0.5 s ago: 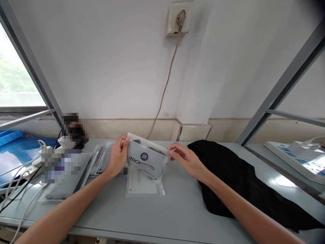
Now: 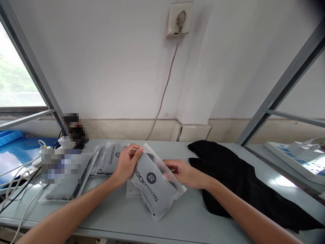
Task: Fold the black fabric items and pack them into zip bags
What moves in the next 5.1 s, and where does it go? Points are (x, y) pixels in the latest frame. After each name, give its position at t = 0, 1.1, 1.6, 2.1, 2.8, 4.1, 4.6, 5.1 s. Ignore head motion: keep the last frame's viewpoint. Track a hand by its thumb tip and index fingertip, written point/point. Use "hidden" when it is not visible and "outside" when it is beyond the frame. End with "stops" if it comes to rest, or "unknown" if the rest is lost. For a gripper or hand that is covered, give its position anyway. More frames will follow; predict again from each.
frosted ROCKBROS zip bag: (155, 182) (124, 147) (144, 173) (129, 206) stops
black fabric balaclava: (155, 183) (189, 143) (181, 146) (166, 163) (172, 150) (164, 175) (169, 182) (177, 177)
left hand: (144, 148)/(142, 154) (126, 139)/(127, 141) (139, 160)/(147, 160) (147, 162)/(146, 164) (131, 144)/(134, 139) (132, 142)/(146, 145) (136, 144)/(149, 151) (154, 172)/(151, 149)
right hand: (163, 177)/(157, 175) (188, 137)/(186, 134) (183, 140)/(182, 134) (169, 166)/(167, 153) (192, 136)/(190, 135) (167, 157)/(164, 157) (171, 148)/(172, 152) (183, 137)/(184, 137)

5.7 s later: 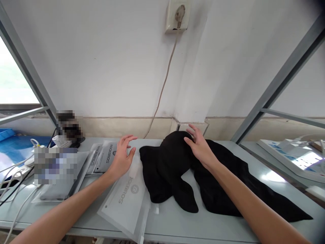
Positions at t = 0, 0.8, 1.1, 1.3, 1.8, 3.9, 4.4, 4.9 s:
frosted ROCKBROS zip bag: (125, 201) (125, 201) (125, 201) (125, 201) (125, 201) (124, 201) (132, 197) (145, 177)
black fabric balaclava: (169, 169) (169, 169) (168, 168) (169, 167) (170, 166) (238, 180) (240, 179) (235, 169)
left hand: (136, 146)/(138, 139) (146, 178)/(153, 178) (153, 186)/(148, 183) (155, 182)/(140, 185) (150, 172)/(156, 166) (150, 174)/(153, 163) (152, 176)/(148, 176) (154, 176)/(151, 170)
right hand: (184, 136)/(188, 124) (171, 157)/(166, 150) (178, 182)/(167, 153) (173, 153)/(175, 155) (179, 146)/(177, 141) (238, 162)/(240, 151) (223, 164)/(222, 153) (185, 147)/(184, 143)

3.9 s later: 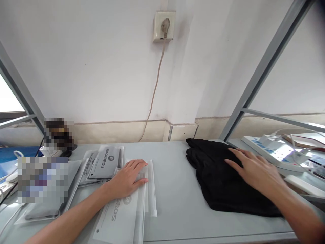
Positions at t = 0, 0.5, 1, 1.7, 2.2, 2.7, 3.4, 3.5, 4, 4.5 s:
frosted ROCKBROS zip bag: (121, 210) (129, 205) (142, 183) (141, 174) stops
black fabric balaclava: (229, 178) (231, 176) (226, 168) stops
frosted ROCKBROS zip bag: (106, 163) (106, 163) (106, 163) (108, 163) (108, 134) (158, 196) (150, 194) (142, 176) (145, 191) (146, 185)
black fabric balaclava: (106, 164) (106, 164) (106, 164) (107, 164) (109, 135) (158, 197) (150, 194) (142, 176) (146, 190) (148, 183)
left hand: (147, 179)/(149, 167) (148, 181)/(145, 181) (151, 181)/(147, 174) (112, 152)/(104, 148) (109, 134)/(77, 121) (140, 156)/(139, 159) (138, 155)/(134, 165) (129, 146)/(128, 155) (136, 153)/(135, 162) (133, 149)/(136, 151)
right hand: (228, 160)/(229, 149) (214, 162)/(213, 152) (179, 149)/(178, 144) (173, 152)/(172, 149) (169, 151)/(163, 149) (152, 158)/(155, 166) (152, 161)/(159, 171) (154, 158)/(162, 167) (154, 162)/(150, 166) (150, 175)/(151, 170)

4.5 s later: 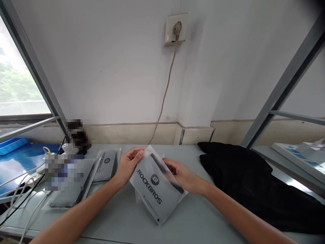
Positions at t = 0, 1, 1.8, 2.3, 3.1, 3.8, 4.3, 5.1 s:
frosted ROCKBROS zip bag: (156, 186) (147, 175) (144, 173) stops
black fabric balaclava: (158, 185) hidden (168, 180) (168, 169) (171, 165) (168, 169) (150, 160) (169, 170)
left hand: (143, 150)/(146, 153) (147, 161)/(149, 160) (143, 167)/(148, 159) (143, 167)/(148, 159) (143, 168)/(149, 160) (148, 164)/(150, 167) (137, 151)/(143, 146) (129, 141)/(124, 140)

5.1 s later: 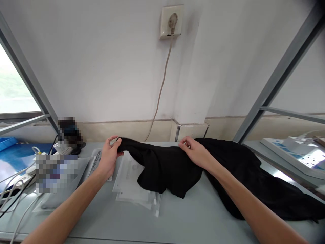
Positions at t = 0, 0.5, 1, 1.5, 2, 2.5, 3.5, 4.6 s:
black fabric balaclava: (164, 167) (153, 167) (157, 166) (137, 193) (158, 187) (162, 189) (161, 201) (163, 191)
left hand: (123, 139)/(118, 138) (132, 157)/(137, 151) (129, 146)/(125, 132) (146, 161)/(144, 142) (144, 164)/(146, 150) (145, 176)/(148, 155) (151, 170)/(152, 170) (139, 149)/(139, 148)
right hand: (178, 143)/(181, 147) (164, 169)/(169, 169) (175, 158)/(173, 163) (162, 161)/(159, 161) (172, 149)/(177, 150) (177, 147)/(178, 148) (177, 176)/(169, 171) (180, 150)/(178, 151)

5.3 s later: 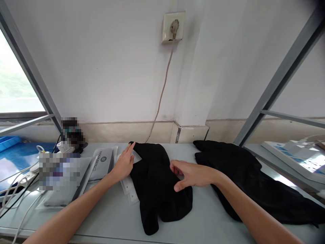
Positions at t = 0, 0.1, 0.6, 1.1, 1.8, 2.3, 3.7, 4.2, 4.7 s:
black fabric balaclava: (158, 185) (158, 185) (155, 161) (159, 147) (148, 165) (166, 189) (170, 191) (172, 193) (173, 191)
left hand: (133, 155)/(135, 143) (133, 154)/(134, 142) (128, 147)/(125, 135) (124, 147)/(108, 134) (131, 148)/(122, 134) (105, 136)/(114, 142) (136, 157)/(134, 151) (139, 161)/(137, 160) (140, 156)/(141, 150)
right hand: (173, 184)/(177, 174) (177, 186)/(181, 177) (182, 145)/(179, 146) (204, 130)/(197, 130) (161, 170)/(171, 172) (182, 147)/(188, 159) (177, 164)/(179, 164) (174, 167)/(179, 165) (179, 164)/(166, 162)

